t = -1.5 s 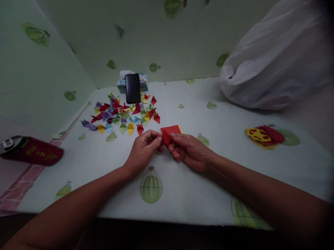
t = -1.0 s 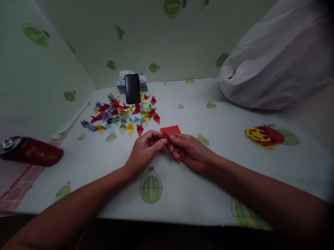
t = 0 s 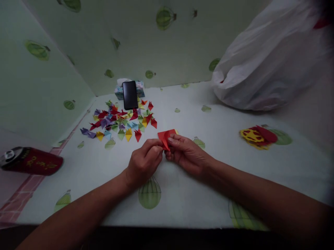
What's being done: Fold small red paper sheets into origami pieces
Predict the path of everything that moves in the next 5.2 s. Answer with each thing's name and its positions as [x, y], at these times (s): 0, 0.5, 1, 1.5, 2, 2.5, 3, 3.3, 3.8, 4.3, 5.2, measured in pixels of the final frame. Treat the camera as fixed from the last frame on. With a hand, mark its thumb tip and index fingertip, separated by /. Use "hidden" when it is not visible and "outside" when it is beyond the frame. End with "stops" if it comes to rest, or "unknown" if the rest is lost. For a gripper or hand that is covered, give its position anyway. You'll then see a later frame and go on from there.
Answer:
small red folded origami paper: [165, 144] [165, 148] [163, 150] [165, 152] [167, 154] [166, 155] [165, 156] [165, 156] [164, 154] [164, 154] [161, 150]
left hand: [159, 152]/[164, 154] [160, 142]/[159, 146] [161, 142]/[160, 147] [163, 144]/[163, 148] [167, 148]/[164, 150] [167, 150]/[163, 152] [167, 150]/[163, 152] [167, 149]/[164, 152] [163, 145]/[164, 154] [164, 146]/[164, 153] [159, 144]/[161, 149]
right hand: [165, 139]/[169, 143] [163, 144]/[166, 146] [161, 146]/[165, 146] [166, 146]/[167, 152] [167, 147]/[170, 154] [167, 147]/[168, 152] [168, 147]/[168, 151] [168, 147]/[168, 151] [168, 146]/[168, 150] [167, 147]/[169, 151] [163, 144]/[165, 148]

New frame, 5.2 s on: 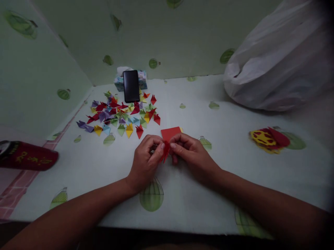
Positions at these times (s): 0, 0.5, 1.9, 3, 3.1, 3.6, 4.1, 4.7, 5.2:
small red folded origami paper: [166, 151] [166, 154] [166, 160] [168, 158] stops
right hand: [169, 144]/[170, 148] [167, 146]/[169, 149] [165, 151]/[168, 151] [167, 152]/[173, 153] [168, 151]/[173, 154] [167, 149]/[174, 154] [168, 148]/[174, 153] [167, 149]/[173, 155] [168, 148]/[173, 156]

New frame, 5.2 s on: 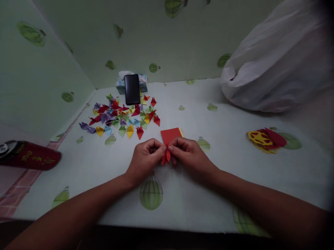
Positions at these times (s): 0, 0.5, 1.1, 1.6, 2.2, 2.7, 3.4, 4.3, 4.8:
small red folded origami paper: [166, 156] [167, 155] [171, 145] [168, 143] [169, 144] [168, 147] [167, 148] [164, 150] [167, 142]
left hand: [166, 147]/[164, 153] [167, 148]/[164, 152] [167, 145]/[165, 140] [163, 147]/[166, 145] [163, 144]/[163, 144] [165, 145]/[163, 144] [168, 147]/[164, 146] [167, 144]/[165, 146] [170, 148]/[164, 137]
right hand: [167, 147]/[172, 155] [166, 148]/[171, 154] [171, 142]/[177, 145] [171, 144]/[176, 147] [169, 146]/[175, 152] [168, 148]/[175, 151] [166, 150]/[175, 154] [166, 152]/[165, 150] [168, 146]/[173, 148]

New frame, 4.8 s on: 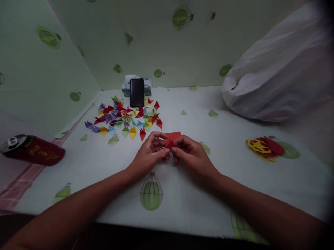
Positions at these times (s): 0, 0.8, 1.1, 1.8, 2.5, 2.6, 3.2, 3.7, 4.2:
left hand: [172, 149]/[167, 139] [168, 146]/[168, 145] [171, 148]/[166, 144] [171, 147]/[168, 147] [172, 151]/[170, 149] [172, 150]/[169, 151] [170, 149]/[165, 151] stops
right hand: [171, 148]/[175, 150] [173, 150]/[173, 153] [172, 145]/[174, 147] [171, 144]/[174, 151] [175, 140]/[180, 148] [175, 140]/[180, 148] [175, 142]/[179, 151] [174, 142]/[179, 151] [173, 143]/[179, 153]

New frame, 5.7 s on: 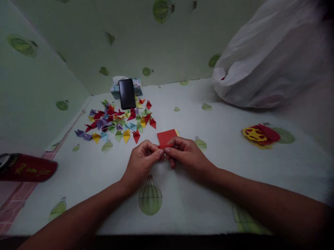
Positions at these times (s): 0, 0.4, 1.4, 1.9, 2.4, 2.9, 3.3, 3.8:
left hand: [165, 150]/[158, 154] [162, 146]/[152, 144] [161, 146]/[154, 139] [159, 145]/[157, 147] [161, 146]/[157, 148] [161, 151]/[160, 153] [166, 149]/[163, 148] [165, 149]/[163, 154]
right hand: [162, 149]/[169, 153] [171, 135]/[174, 145] [167, 141]/[171, 149] [168, 141]/[170, 148] [168, 143]/[171, 151] [164, 147]/[171, 156] [167, 141]/[171, 150] [165, 145]/[169, 154]

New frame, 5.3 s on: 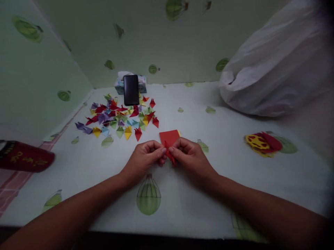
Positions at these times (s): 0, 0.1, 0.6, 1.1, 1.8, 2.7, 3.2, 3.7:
small red folded origami paper: [169, 153] [168, 153] [168, 156] [166, 158] [163, 151] [168, 145] [167, 153] [168, 151]
left hand: [169, 149]/[165, 154] [168, 149]/[163, 154] [166, 148]/[161, 154] [168, 146]/[163, 147] [162, 142]/[158, 146] [167, 147]/[164, 150] [169, 147]/[166, 155] [168, 147]/[164, 158]

